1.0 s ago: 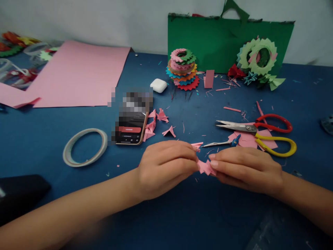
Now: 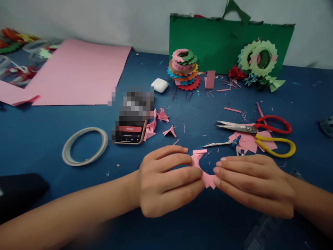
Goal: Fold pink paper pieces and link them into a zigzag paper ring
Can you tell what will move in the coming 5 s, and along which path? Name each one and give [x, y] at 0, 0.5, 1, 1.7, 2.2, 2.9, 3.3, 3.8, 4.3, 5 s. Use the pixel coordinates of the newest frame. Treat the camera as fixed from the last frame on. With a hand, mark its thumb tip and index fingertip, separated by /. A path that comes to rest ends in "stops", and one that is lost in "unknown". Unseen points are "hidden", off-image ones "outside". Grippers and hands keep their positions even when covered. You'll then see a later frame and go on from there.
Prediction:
pink zigzag paper ring segment: [203, 174] [206, 181] [203, 184] [204, 182] [203, 177] [198, 171] [195, 167] [189, 159] stops
folded pink paper piece: [163, 115] [163, 115] [163, 115] [163, 115] [163, 115] [163, 115] [163, 115] [162, 115] [162, 116] [167, 121]
left hand: [199, 183]/[202, 188] [203, 185]/[203, 185] [203, 186]/[204, 189] [205, 182]/[199, 187] [205, 182]/[197, 182] [208, 182]/[203, 173] [203, 168]/[203, 172] [164, 115]/[163, 112] [162, 114]/[162, 115] [167, 120]/[167, 119]
right hand: [231, 189]/[216, 190] [222, 192]/[212, 191] [216, 196]/[211, 196] [217, 191]/[210, 189] [217, 177]/[206, 176] [213, 173]/[209, 171] [211, 170]/[206, 168] [205, 158]/[212, 167] [205, 156]/[213, 166] [207, 153]/[210, 163]

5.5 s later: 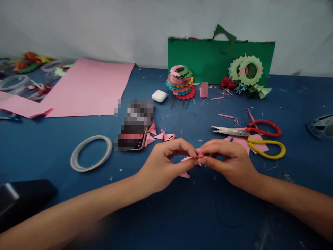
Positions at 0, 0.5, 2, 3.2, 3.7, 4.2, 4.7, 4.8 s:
pink zigzag paper ring segment: [185, 167] [186, 163] [188, 165] [188, 163] [189, 163] [190, 166] [191, 163] [191, 162]
left hand: [198, 158]/[195, 156] [191, 162]/[193, 162] [195, 164]/[198, 161] [197, 164]/[200, 158] [198, 164]/[200, 156] [196, 161]/[205, 153] [193, 157]/[201, 148] [193, 157]/[201, 148]
right hand: [200, 160]/[196, 155] [208, 152]/[199, 148] [200, 166]/[203, 160] [200, 163]/[201, 158] [202, 161]/[207, 160] [201, 162]/[206, 159] [201, 156]/[202, 148] [202, 156]/[204, 152]

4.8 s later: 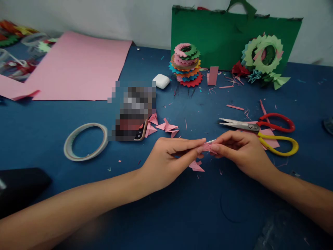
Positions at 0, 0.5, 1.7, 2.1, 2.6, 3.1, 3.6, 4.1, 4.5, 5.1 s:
pink zigzag paper ring segment: [198, 157] [197, 162] [205, 169] [206, 169] [205, 175] [203, 174] [202, 173] [204, 180] [204, 175] [197, 169]
left hand: [199, 151]/[209, 142] [201, 154]/[212, 146] [203, 176]/[199, 182] [201, 171]/[200, 172] [201, 172]/[199, 177] [200, 172]/[200, 178] [202, 173]/[202, 177] [205, 182]/[202, 186] [198, 188]/[202, 186] [180, 208]/[200, 192]
right hand: [210, 151]/[212, 146] [208, 155]/[209, 151] [219, 173]/[213, 177] [214, 173]/[211, 177] [214, 188]/[209, 184] [212, 182]/[208, 182] [216, 178]/[207, 175] [215, 185]/[208, 184] [220, 190]/[215, 189] [218, 194]/[212, 193]

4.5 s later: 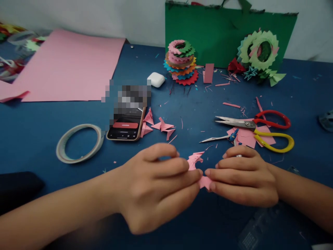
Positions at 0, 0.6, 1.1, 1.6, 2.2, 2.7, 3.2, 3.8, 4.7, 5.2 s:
pink zigzag paper ring segment: [200, 174] [193, 168] [196, 167] [194, 169] [190, 167] [197, 177] [196, 175] [192, 155] [193, 151] [188, 147]
folded pink paper piece: [170, 133] [170, 133] [170, 133] [170, 133] [170, 133] [170, 133] [170, 133] [158, 124] [205, 148] [205, 143]
left hand: [193, 188]/[198, 185] [176, 208]/[196, 191] [198, 162]/[201, 158] [197, 162]/[205, 161] [195, 156]/[201, 154] [191, 173]/[198, 172] [192, 172]/[198, 174] [166, 123]/[168, 121] [198, 148]/[200, 137] [192, 147]/[198, 139]
right hand: [216, 188]/[211, 188] [214, 192]/[208, 192] [212, 160]/[205, 157] [211, 162]/[206, 167] [206, 155]/[202, 164] [212, 190]/[211, 184] [209, 186]/[203, 182] [203, 154]/[198, 145] [207, 149]/[202, 145] [206, 143]/[204, 138]

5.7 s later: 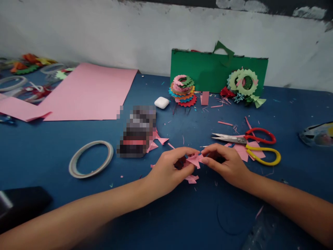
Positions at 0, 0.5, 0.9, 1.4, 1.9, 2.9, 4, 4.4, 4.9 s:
pink zigzag paper ring segment: [193, 163] [186, 176] [189, 166] [190, 168] [190, 167] [190, 173] [193, 170] [190, 170] [199, 167]
folded pink paper piece: [201, 158] [200, 164] [206, 171] [206, 176] [201, 163] [200, 168] [203, 165] [200, 167] [204, 171]
left hand: [192, 163]/[199, 155] [197, 165]/[202, 168] [194, 167]/[200, 164] [194, 165]/[199, 161] [193, 167]/[198, 160] [196, 171]/[197, 170] [198, 169]/[203, 163] [197, 169]/[198, 167] [196, 172]/[198, 175]
right hand: [202, 160]/[201, 155] [201, 176]/[196, 168] [209, 162]/[198, 160] [208, 176]/[209, 177] [203, 167]/[203, 163] [199, 170]/[206, 169] [201, 169]/[204, 168] [200, 172]/[200, 168] [209, 174]/[201, 172]

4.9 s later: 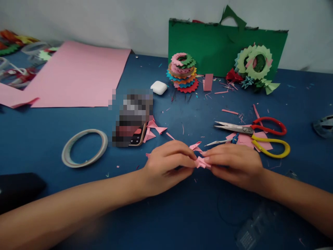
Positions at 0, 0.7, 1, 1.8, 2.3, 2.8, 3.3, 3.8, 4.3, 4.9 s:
pink zigzag paper ring segment: [199, 160] [198, 169] [200, 175] [195, 168] [200, 174] [202, 177] [202, 179] [204, 179] [205, 184] [201, 172]
left hand: [196, 164]/[198, 168] [198, 180]/[198, 184] [199, 179]/[200, 179] [200, 175]/[197, 170] [203, 181]/[196, 177] [202, 182]/[198, 179] [201, 184]/[200, 181] [203, 186]/[202, 182] [202, 187]/[198, 187] [199, 176]/[197, 175]
right hand: [211, 167]/[202, 165] [220, 188]/[207, 187] [218, 188]/[208, 183] [210, 171]/[204, 169] [212, 180]/[206, 177] [212, 180]/[209, 186] [213, 181]/[210, 188] [218, 183]/[207, 185] [218, 188]/[207, 192] [209, 186]/[204, 174]

